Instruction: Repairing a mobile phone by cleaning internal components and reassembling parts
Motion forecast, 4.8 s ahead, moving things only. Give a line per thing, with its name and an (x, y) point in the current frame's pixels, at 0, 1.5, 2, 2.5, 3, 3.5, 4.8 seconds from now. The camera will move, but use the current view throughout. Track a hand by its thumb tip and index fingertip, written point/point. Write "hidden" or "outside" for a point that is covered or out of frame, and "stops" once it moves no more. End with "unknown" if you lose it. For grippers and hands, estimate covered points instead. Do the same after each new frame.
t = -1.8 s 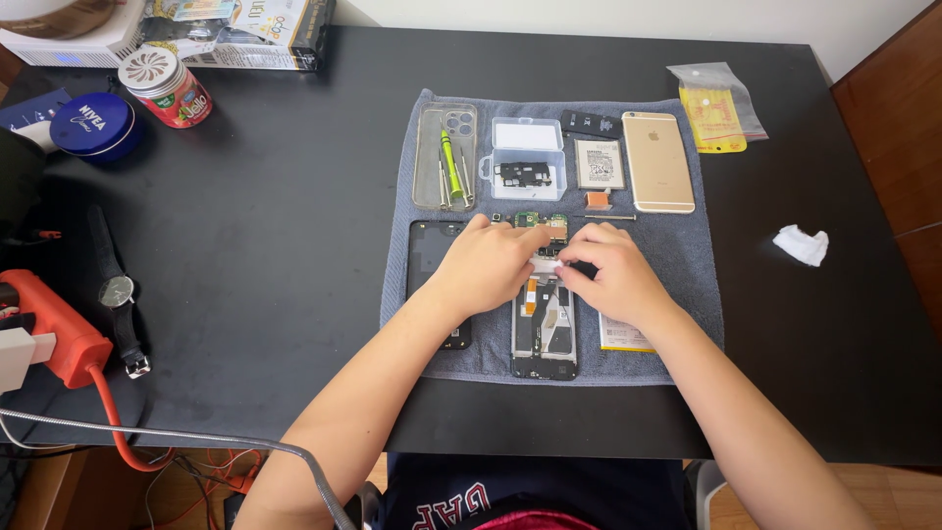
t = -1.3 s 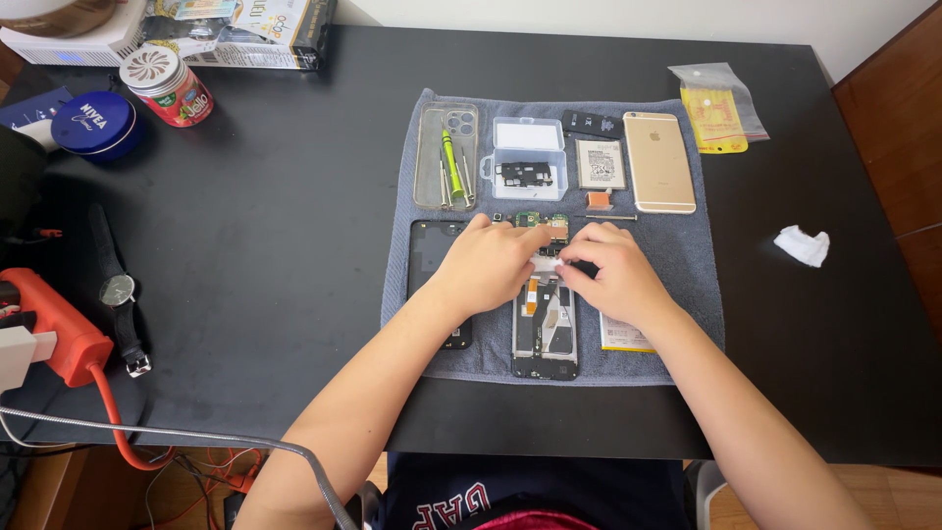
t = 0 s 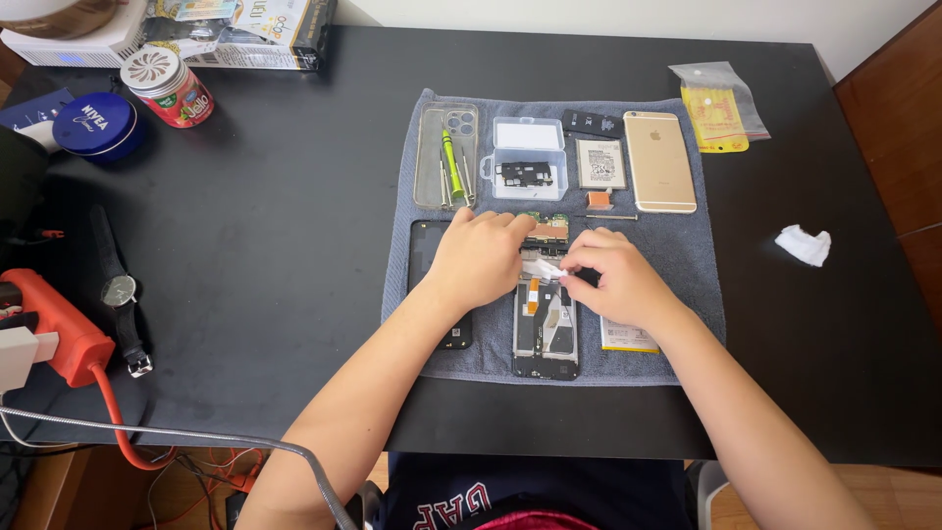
folded white cleaning wipe: (545, 269) (550, 247) (557, 242) (547, 258) (547, 253) (544, 255) (544, 261)
left hand: (509, 251)/(523, 236) (521, 258)/(519, 247) (521, 257)/(519, 241) (529, 269)/(536, 244) (524, 261)/(530, 249) (521, 256)/(529, 248) (520, 264)/(524, 259)
right hand: (563, 276)/(564, 277) (571, 259)/(568, 259) (578, 253)/(575, 246) (566, 262)/(563, 262) (568, 256)/(562, 254) (567, 254)/(560, 251) (564, 260)/(560, 260)

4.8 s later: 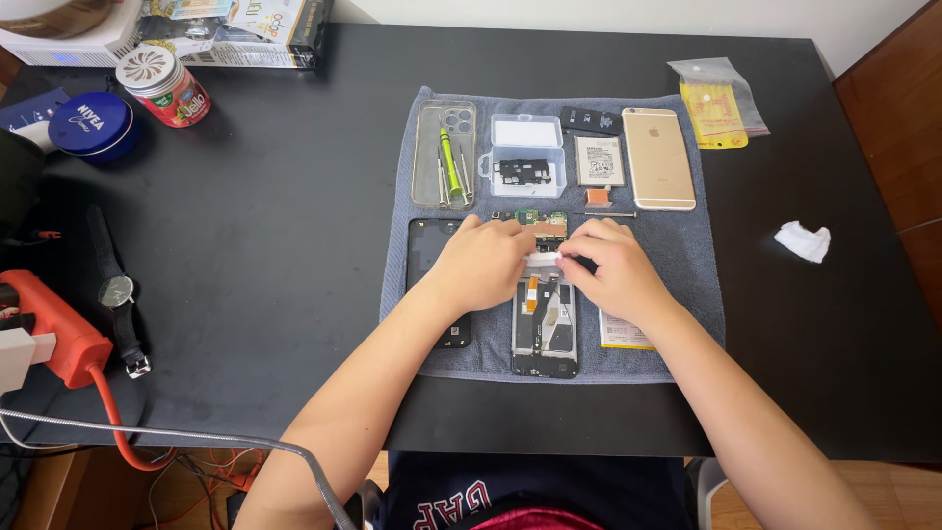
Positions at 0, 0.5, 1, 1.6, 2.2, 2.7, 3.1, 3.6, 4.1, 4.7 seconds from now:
folded white cleaning wipe: (543, 259) (547, 268) (546, 267) (546, 267) (543, 263) (543, 262) (543, 262) (543, 264) (543, 264) (621, 191)
right hand: (563, 257)/(559, 258) (563, 266)/(560, 268) (562, 266)/(560, 268) (563, 265)/(560, 267) (562, 265)/(557, 265) (562, 265)/(557, 264) (562, 263)/(558, 263) (562, 266)/(558, 266) (564, 264)/(559, 263) (644, 206)/(645, 202)

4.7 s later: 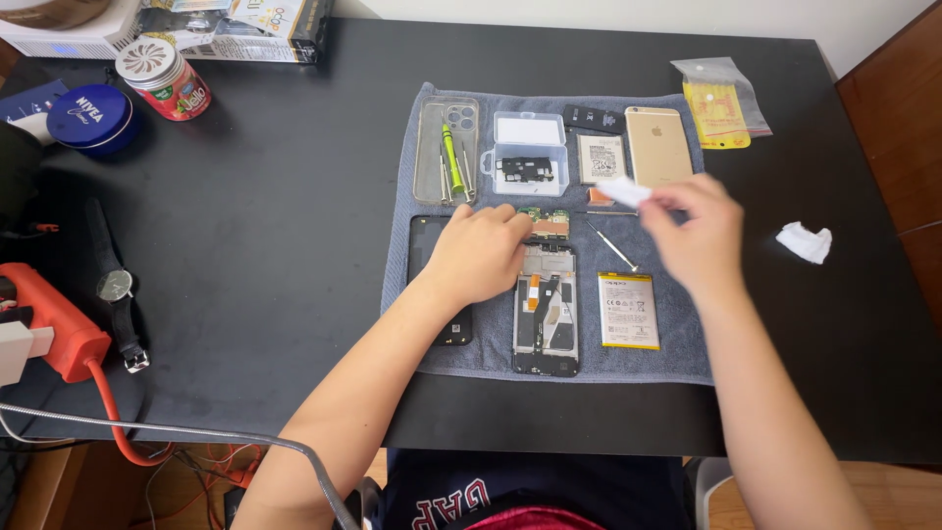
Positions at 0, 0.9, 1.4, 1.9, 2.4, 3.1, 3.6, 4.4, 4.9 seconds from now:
folded white cleaning wipe: (624, 191) (666, 233) stops
white battery with yellow edges: (629, 311) (629, 311) (629, 311) (629, 311) (629, 311) (624, 307) (678, 316) (706, 320) (706, 320)
small silver screwdriver: (617, 252) (617, 252) (617, 252) (617, 252) (617, 252) (617, 252) (617, 252) (613, 249) (620, 219)
left hand: (518, 247)/(520, 240) (502, 236)/(505, 234) (518, 261)/(510, 268) (520, 277)/(518, 273) (499, 270)/(520, 255) (509, 333)/(584, 308) (530, 359)/(587, 312) (563, 335)/(559, 264) (541, 341)/(541, 283)
right hand: (647, 207)/(649, 202) (682, 244)/(666, 213) (693, 194)/(690, 200) (605, 246)/(605, 243) (614, 254)/(615, 250) (594, 309)/(639, 266) (654, 323)/(687, 263) (620, 261)/(633, 261) (638, 224)/(629, 222)

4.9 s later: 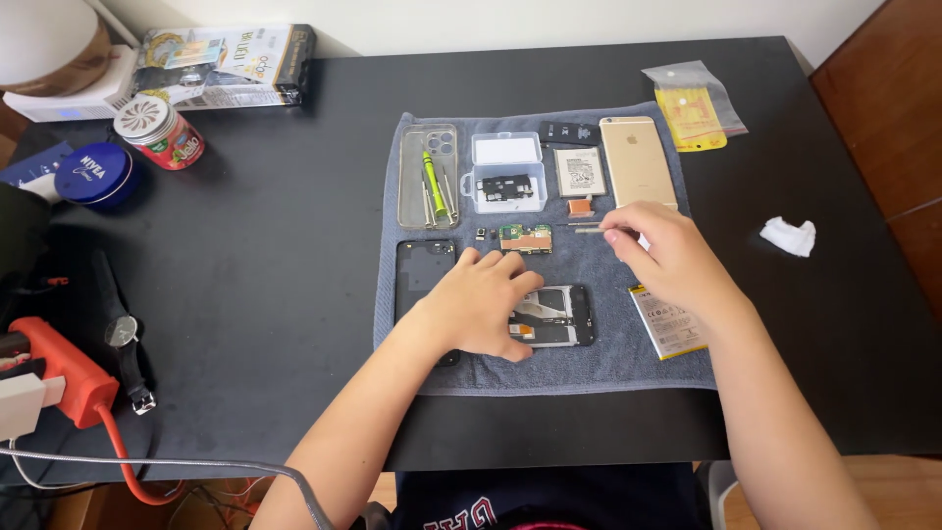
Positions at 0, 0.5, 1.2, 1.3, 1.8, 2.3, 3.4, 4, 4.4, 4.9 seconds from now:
small silver screwdriver: (593, 230) (591, 265) (585, 271) (584, 271) (583, 272) stops
right hand: (612, 233)/(603, 231) (610, 249)/(603, 263) (603, 257)/(598, 274) (602, 259)/(597, 274) (601, 261)/(599, 276) (581, 258)/(570, 258) (585, 259)/(564, 255) (580, 259)/(575, 259) (581, 259)/(565, 242) (576, 265)/(573, 262)

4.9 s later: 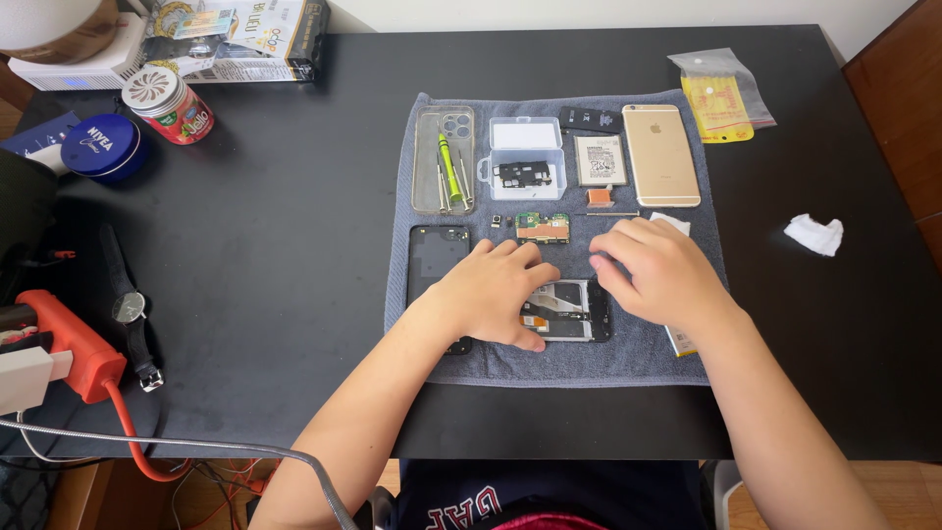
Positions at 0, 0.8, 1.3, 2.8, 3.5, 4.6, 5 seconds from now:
small silver screwdriver: (599, 269) (599, 269) (598, 270) (598, 270) (598, 270) (607, 264) (607, 244)
right hand: (596, 256)/(592, 253) (601, 257)/(584, 249) (599, 251)/(595, 251) (598, 252)/(587, 245) (600, 253)/(594, 249) (611, 263)/(586, 245) (615, 246)/(611, 248)

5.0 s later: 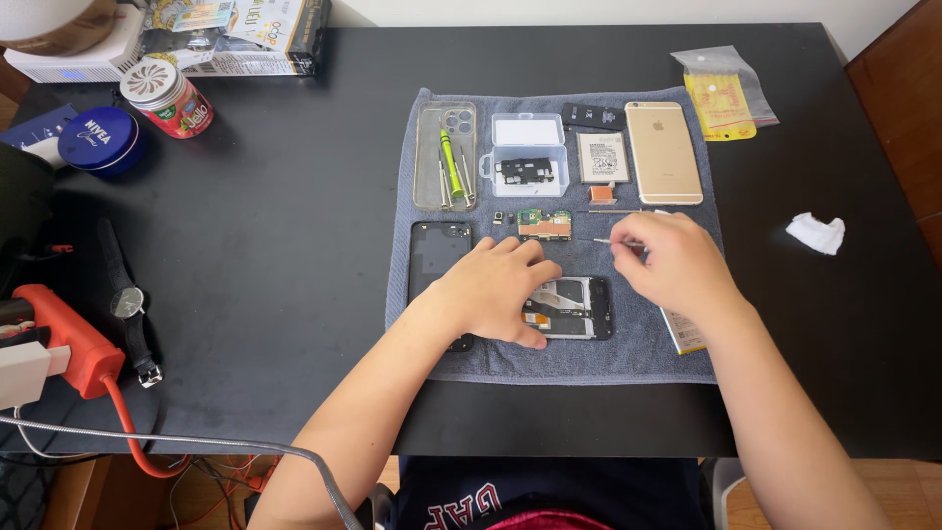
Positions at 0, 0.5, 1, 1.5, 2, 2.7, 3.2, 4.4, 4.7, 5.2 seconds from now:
small silver screwdriver: (611, 241) (588, 245) stops
right hand: (618, 243)/(614, 246) (604, 270)/(597, 267) (598, 281)/(592, 277) (595, 279)/(594, 280) (593, 274)/(599, 284) (597, 278)/(600, 287) (598, 283)/(588, 282) (598, 290)/(583, 280) (616, 277)/(605, 265) (557, 173)/(544, 145)

